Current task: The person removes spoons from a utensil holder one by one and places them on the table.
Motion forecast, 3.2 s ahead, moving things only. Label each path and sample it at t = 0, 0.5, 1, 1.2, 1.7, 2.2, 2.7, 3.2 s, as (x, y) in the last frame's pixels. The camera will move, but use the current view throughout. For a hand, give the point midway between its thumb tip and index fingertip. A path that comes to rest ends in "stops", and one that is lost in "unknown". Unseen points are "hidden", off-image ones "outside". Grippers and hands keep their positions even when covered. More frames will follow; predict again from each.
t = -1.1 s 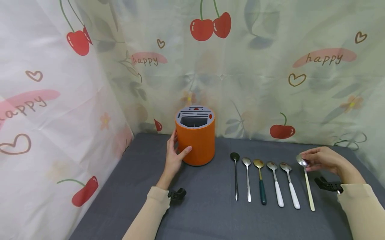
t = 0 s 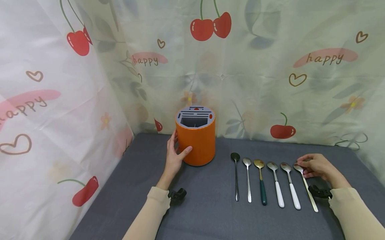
right hand: (293, 162) (294, 162) (295, 162) (295, 162) (295, 163) (296, 162) (295, 153) unknown

